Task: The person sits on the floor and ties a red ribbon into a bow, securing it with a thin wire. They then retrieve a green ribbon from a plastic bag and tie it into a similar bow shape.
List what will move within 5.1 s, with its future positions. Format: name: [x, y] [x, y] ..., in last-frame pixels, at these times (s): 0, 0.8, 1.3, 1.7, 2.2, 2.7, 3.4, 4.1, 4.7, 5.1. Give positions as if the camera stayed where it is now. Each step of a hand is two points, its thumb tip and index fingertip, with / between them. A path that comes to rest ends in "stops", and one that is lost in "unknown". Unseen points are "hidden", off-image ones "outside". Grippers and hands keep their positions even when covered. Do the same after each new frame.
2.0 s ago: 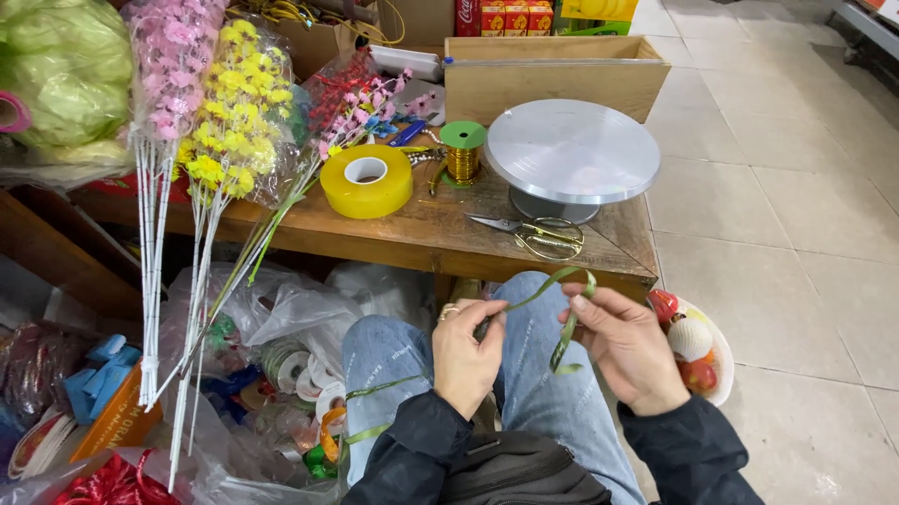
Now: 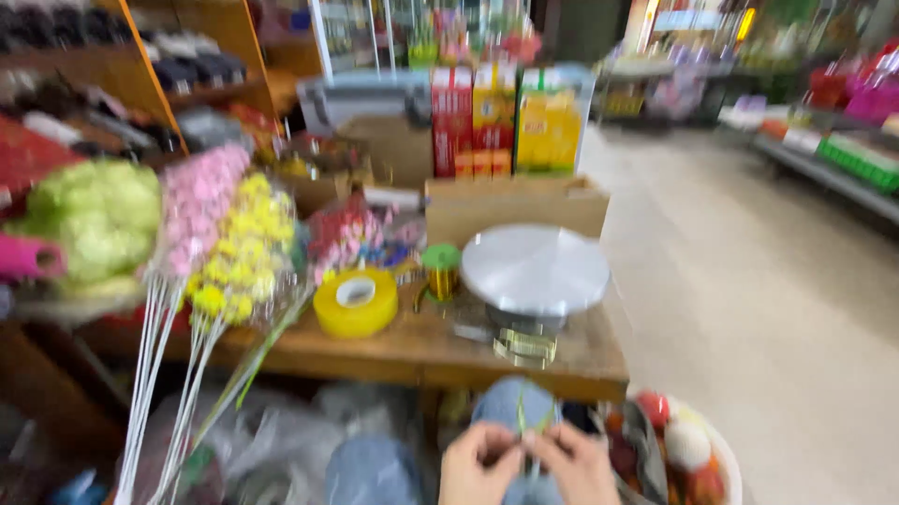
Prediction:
green ribbon: [527, 432] [527, 441] [523, 436] [525, 454] [533, 473] [532, 473] [524, 472] [526, 470] [594, 425] [553, 408]
right hand: [527, 441]/[538, 458] [526, 446]/[528, 459] [517, 444]/[528, 463] [535, 465]/[537, 473] [536, 491]/[536, 490] [528, 482]/[519, 472] [527, 486]/[526, 486] [529, 474]/[531, 479] [603, 423]/[605, 429] [640, 417]/[637, 412]

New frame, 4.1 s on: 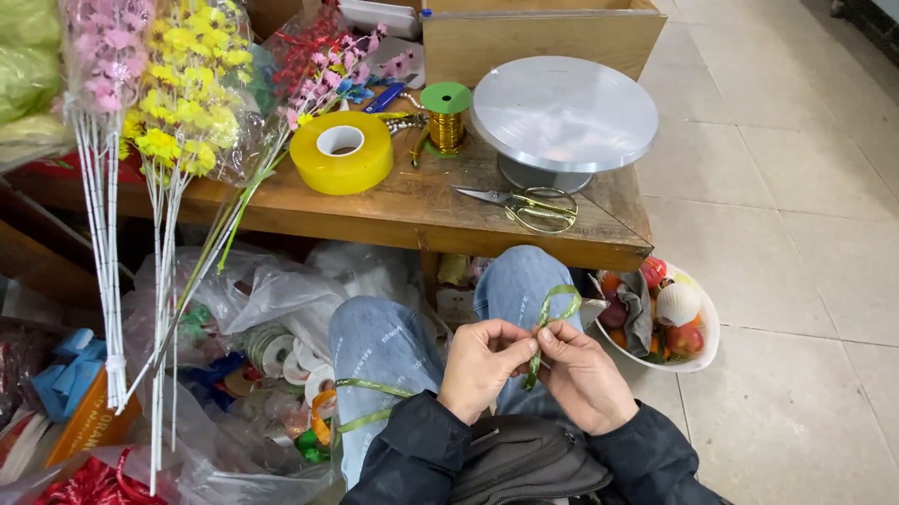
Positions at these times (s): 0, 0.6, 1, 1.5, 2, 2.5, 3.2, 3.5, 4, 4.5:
green ribbon: [541, 330] [620, 288] [580, 271] [538, 368] [527, 409] [526, 340] [521, 336] [518, 336] [518, 337] [525, 328]
left hand: [537, 342]/[533, 345] [531, 354]/[530, 328] [485, 234]/[502, 215] [503, 277]/[494, 302] [504, 307]/[520, 310] [481, 315]/[464, 306] [508, 349]/[503, 309] [511, 354]/[507, 311] [510, 353]/[506, 309] [485, 338]/[489, 308]
right hand: [542, 333]/[544, 338] [626, 285]/[628, 290] [664, 278]/[661, 273] [539, 402]/[536, 389] [480, 428]/[483, 432] [527, 327]/[528, 331] [517, 332]/[512, 332] [515, 331]/[512, 333] [511, 334]/[507, 331] [542, 318]/[528, 319]

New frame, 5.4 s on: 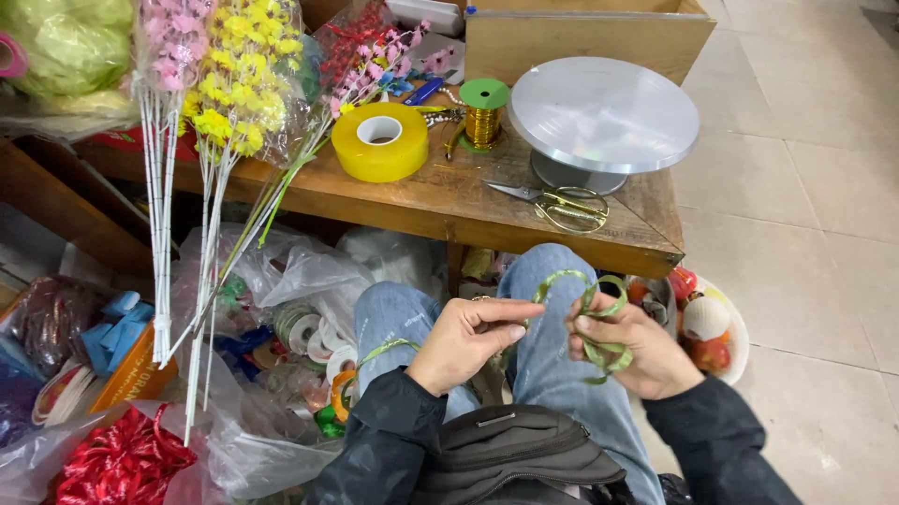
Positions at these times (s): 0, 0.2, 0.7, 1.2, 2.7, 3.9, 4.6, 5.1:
green ribbon: [590, 320] [562, 326] [553, 326] [554, 336] [620, 288] [623, 299] [617, 301] [592, 322]
left hand: [525, 333]/[540, 307] [524, 340]/[535, 301] [530, 341]/[535, 301] [525, 342]/[545, 303] [565, 361]/[571, 327] [530, 363]/[523, 366] [479, 319]/[496, 315] [494, 325]/[493, 325]
right hand: [574, 324]/[574, 316] [550, 322]/[544, 316] [540, 328]/[527, 318] [534, 330]/[533, 316] [611, 286]/[613, 279] [608, 296]/[612, 290] [610, 295]/[610, 294] [578, 318]/[581, 315]

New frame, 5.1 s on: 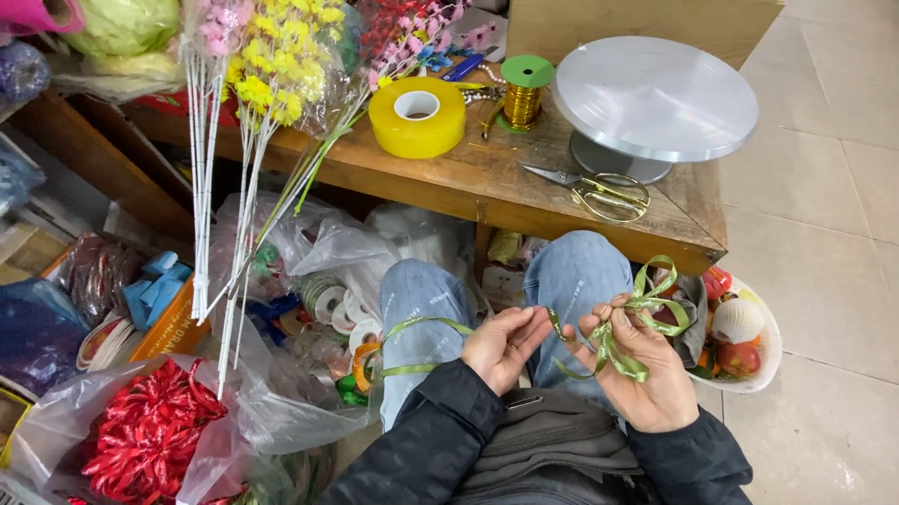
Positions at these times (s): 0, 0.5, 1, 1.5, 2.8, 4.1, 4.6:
green ribbon: [629, 316] [620, 321] [648, 302] [647, 300] [613, 326] [590, 331] [672, 320]
left hand: [523, 311]/[522, 311] [541, 315]/[528, 320] [539, 330]/[539, 319] [546, 310]/[565, 330] [577, 348]/[587, 308] [563, 347]/[586, 313] [571, 332]/[590, 305]
right hand: [618, 311]/[621, 308] [607, 320]/[609, 318] [641, 294]/[643, 291] [631, 292]/[638, 290] [608, 327]/[599, 322] [592, 331]/[581, 312] [719, 301]/[694, 296]

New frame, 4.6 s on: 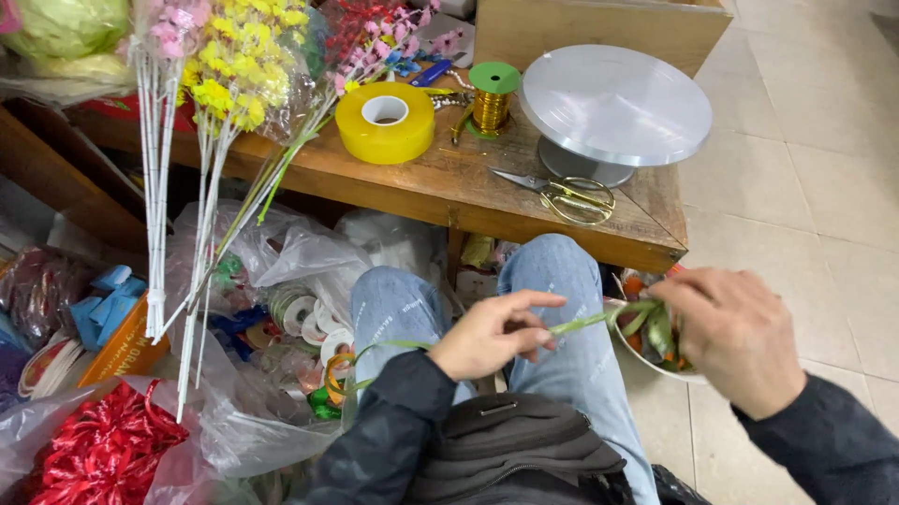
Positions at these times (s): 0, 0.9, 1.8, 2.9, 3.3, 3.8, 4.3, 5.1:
green ribbon: [639, 316] [571, 318] [573, 327] [618, 320] [619, 320] [607, 341] [582, 331] [564, 333]
left hand: [544, 331]/[562, 303] [542, 334]/[550, 290] [533, 339]/[564, 299] [481, 310]/[490, 319] [514, 331]/[503, 315] [481, 304]/[458, 312] [532, 336]/[532, 299] [542, 349]/[540, 304]
right hand: [682, 295]/[659, 291] [561, 324]/[556, 320] [550, 330]/[547, 310] [610, 315]/[613, 303] [612, 312]/[615, 302] [598, 333]/[602, 329] [561, 323]/[558, 318] [544, 329]/[542, 325]

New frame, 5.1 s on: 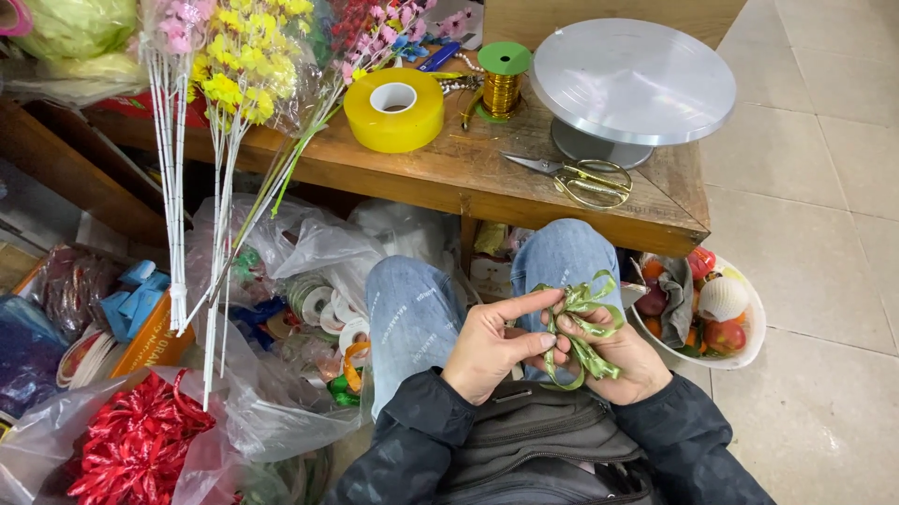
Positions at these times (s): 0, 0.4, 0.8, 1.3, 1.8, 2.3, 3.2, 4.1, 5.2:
green ribbon: [579, 323] [583, 314] [626, 312] [667, 278] [592, 319] [582, 318] [619, 282] [622, 301] [595, 328]
left hand: [555, 340]/[553, 293] [545, 335]/[562, 292] [563, 308]/[568, 263] [546, 321]/[560, 315] [545, 326]/[553, 283] [554, 330]/[557, 284] [550, 310]/[573, 321] [516, 300]/[512, 297] [487, 296]/[482, 284]
right hand: [557, 318]/[556, 315] [583, 315]/[574, 303] [666, 279]/[624, 285] [672, 274]/[654, 266] [567, 310]/[563, 303] [559, 309]/[557, 304] [602, 271]/[607, 266] [606, 289]/[612, 290] [583, 331]/[581, 323]

